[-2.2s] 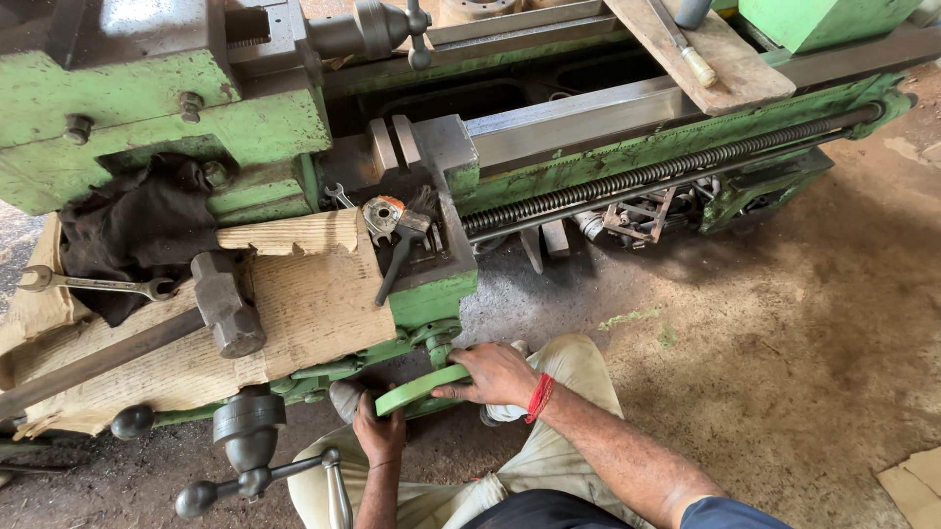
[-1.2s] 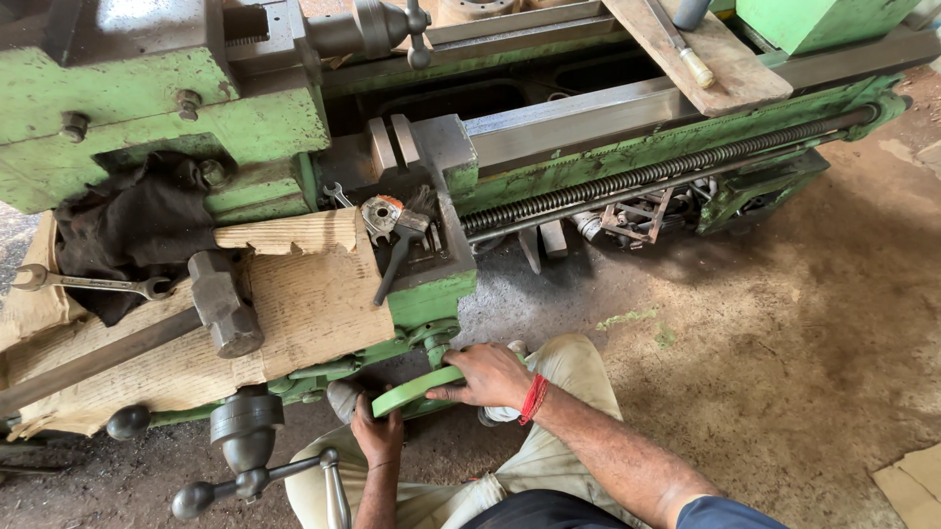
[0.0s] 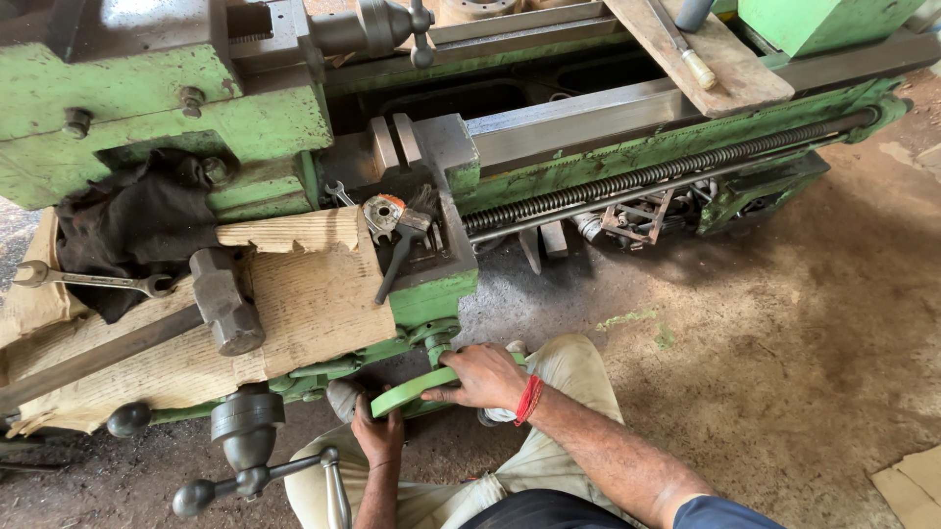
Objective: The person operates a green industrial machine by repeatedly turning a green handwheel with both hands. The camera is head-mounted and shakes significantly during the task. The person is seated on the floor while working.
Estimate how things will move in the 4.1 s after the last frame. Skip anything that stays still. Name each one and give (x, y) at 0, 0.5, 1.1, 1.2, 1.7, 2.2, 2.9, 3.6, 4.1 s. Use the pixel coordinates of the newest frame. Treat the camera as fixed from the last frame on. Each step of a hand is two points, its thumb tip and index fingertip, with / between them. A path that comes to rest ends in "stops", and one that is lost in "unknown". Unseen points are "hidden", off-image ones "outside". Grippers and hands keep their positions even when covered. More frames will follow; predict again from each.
left hand: (390, 392)/(378, 396) (390, 392)/(376, 394) (391, 393)/(370, 391) (392, 394)/(375, 393) (392, 395)/(375, 392) (393, 395)/(377, 392) (401, 404)/(377, 392) (418, 396)/(397, 384) (417, 394)/(399, 388)
right hand: (426, 403)/(451, 370) (425, 403)/(450, 367) (423, 404)/(452, 369) (422, 403)/(452, 370) (420, 404)/(450, 369) (418, 405)/(451, 372) (414, 407)/(451, 375) (427, 411)/(443, 373) (440, 403)/(469, 378)

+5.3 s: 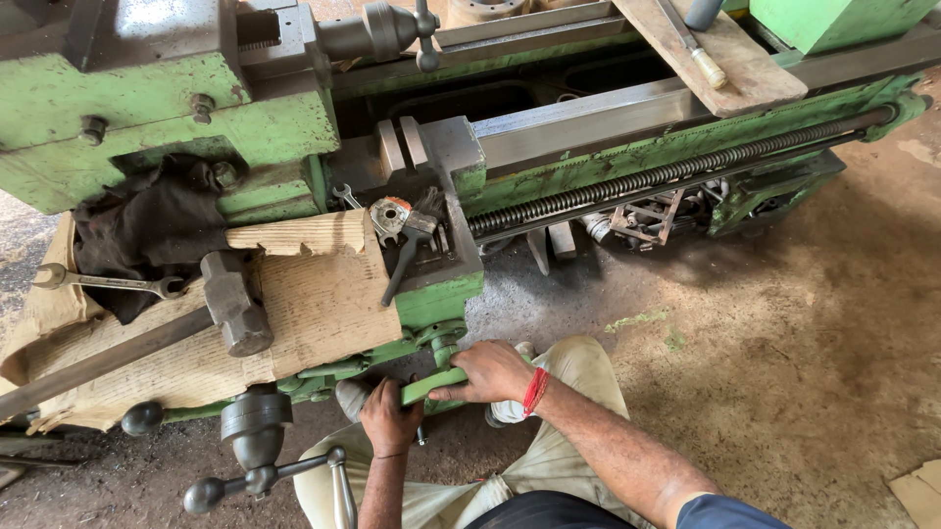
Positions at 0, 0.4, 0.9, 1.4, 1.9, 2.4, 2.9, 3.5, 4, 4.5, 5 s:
right hand: (435, 406)/(475, 383) (433, 406)/(473, 382) (430, 407)/(470, 382) (428, 407)/(468, 382) (426, 408)/(467, 382) (423, 408)/(464, 381) (422, 409)/(464, 382) (423, 407)/(464, 381) (421, 408)/(462, 381) (412, 411)/(453, 386) (414, 404)/(430, 369)

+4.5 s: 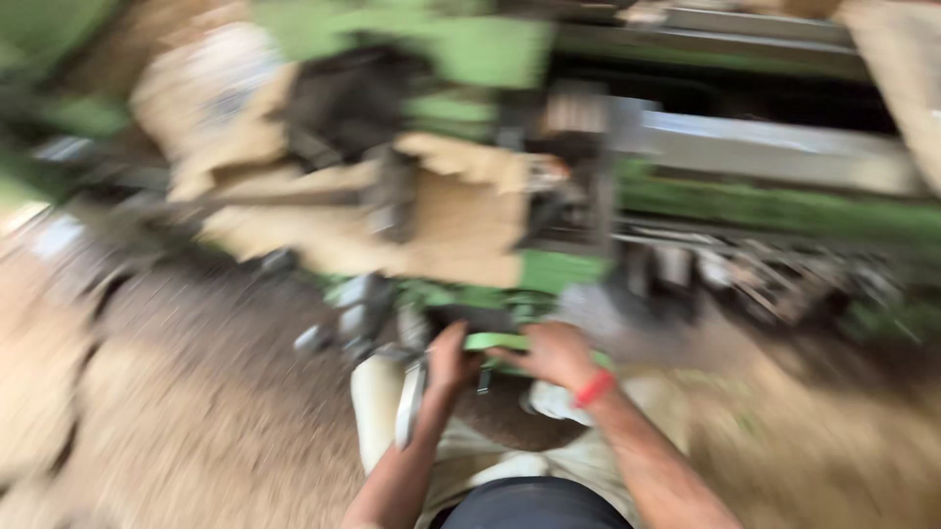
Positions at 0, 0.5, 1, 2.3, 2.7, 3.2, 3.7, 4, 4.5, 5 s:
green lathe handwheel: (531, 356) (519, 357) (519, 361) (497, 361) (528, 357) (578, 369) (498, 338) (497, 347) (479, 327) (458, 332)
left hand: (479, 349)/(467, 322) (483, 349)/(470, 343) (484, 355)/(472, 346) (460, 358)/(448, 347) (480, 356)/(467, 337) unknown
right hand: (494, 358)/(536, 352) (495, 353)/(515, 329) (494, 356)/(517, 335) (461, 367)/(494, 347) (499, 356)/(529, 340) (518, 353)/(530, 331) outside outside (591, 343)/(605, 325) (454, 334)/(473, 317)

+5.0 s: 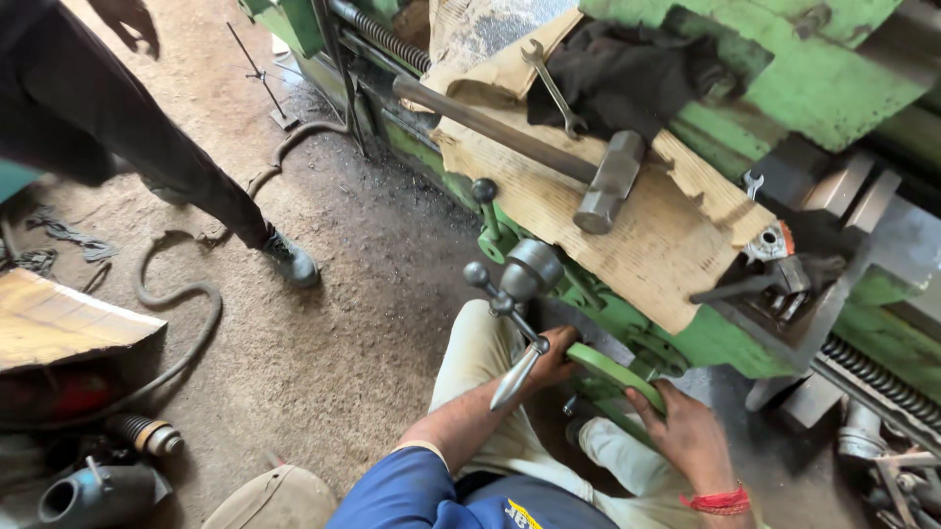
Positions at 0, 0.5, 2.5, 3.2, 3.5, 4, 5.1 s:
green lathe handwheel: (619, 386) (624, 388) (633, 412) (641, 415) (626, 403) (606, 370) (603, 379)
left hand: (582, 362)/(575, 345) (593, 389)/(592, 339) unknown
right hand: (628, 396)/(649, 388) (625, 387)/(648, 378) (600, 395)/(613, 378) (601, 399)/(619, 378) (607, 398)/(633, 392) (622, 376)/(641, 378) (619, 391)/(642, 379)

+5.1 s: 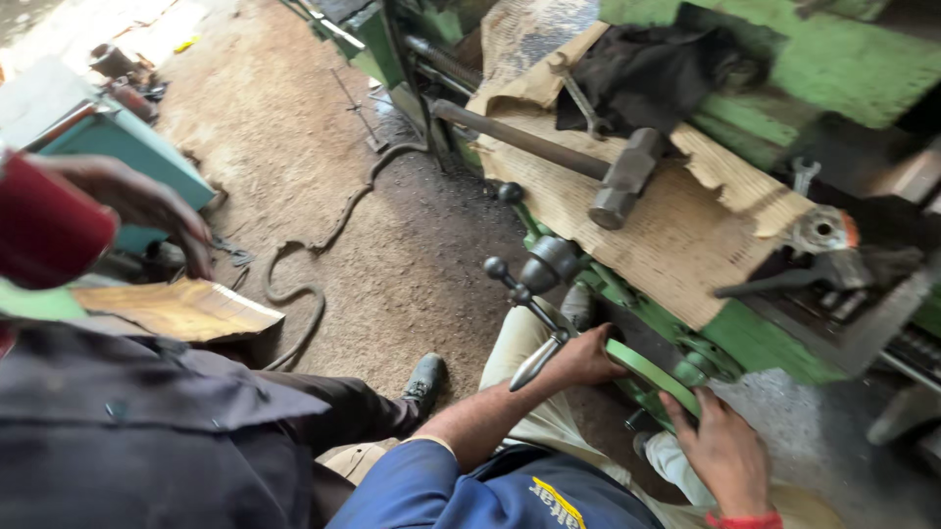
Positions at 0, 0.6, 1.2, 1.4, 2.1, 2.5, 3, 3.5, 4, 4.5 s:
green lathe handwheel: (653, 388) (661, 376) (662, 371) (659, 369) (640, 348) (647, 363) (654, 376) stops
left hand: (628, 373)/(613, 336) (638, 365)/(621, 331) (634, 366)/(618, 333) (632, 365)/(618, 337) (633, 365)/(617, 340) (642, 377)/(631, 350) (632, 363)/(616, 335) (635, 363)/(623, 339) stops
right hand: (664, 401)/(695, 391) (673, 384)/(691, 356) (669, 373)/(690, 356) (656, 364)/(677, 346) unknown

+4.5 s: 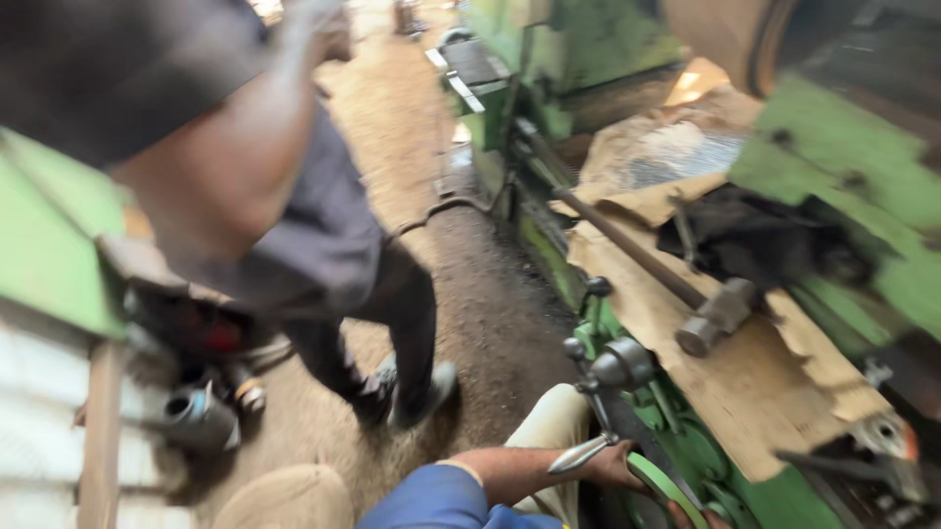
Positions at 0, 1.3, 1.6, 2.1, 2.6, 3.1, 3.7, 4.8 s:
green lathe handwheel: (666, 503) (671, 505) (670, 507) (662, 511) (678, 528) outside outside (698, 521)
left hand: (654, 493)/(638, 447) (651, 494)/(649, 474) (650, 491)/(639, 462) (641, 490)/(631, 461) (638, 488)/(634, 450) (643, 484)/(643, 457) (663, 510)/(667, 484) (660, 476)/(667, 458)
right hand: (659, 496)/(666, 482) (667, 498)/(688, 486) (668, 499)/(690, 479) (666, 497)/(688, 485) outside (691, 528)/outside outside outside

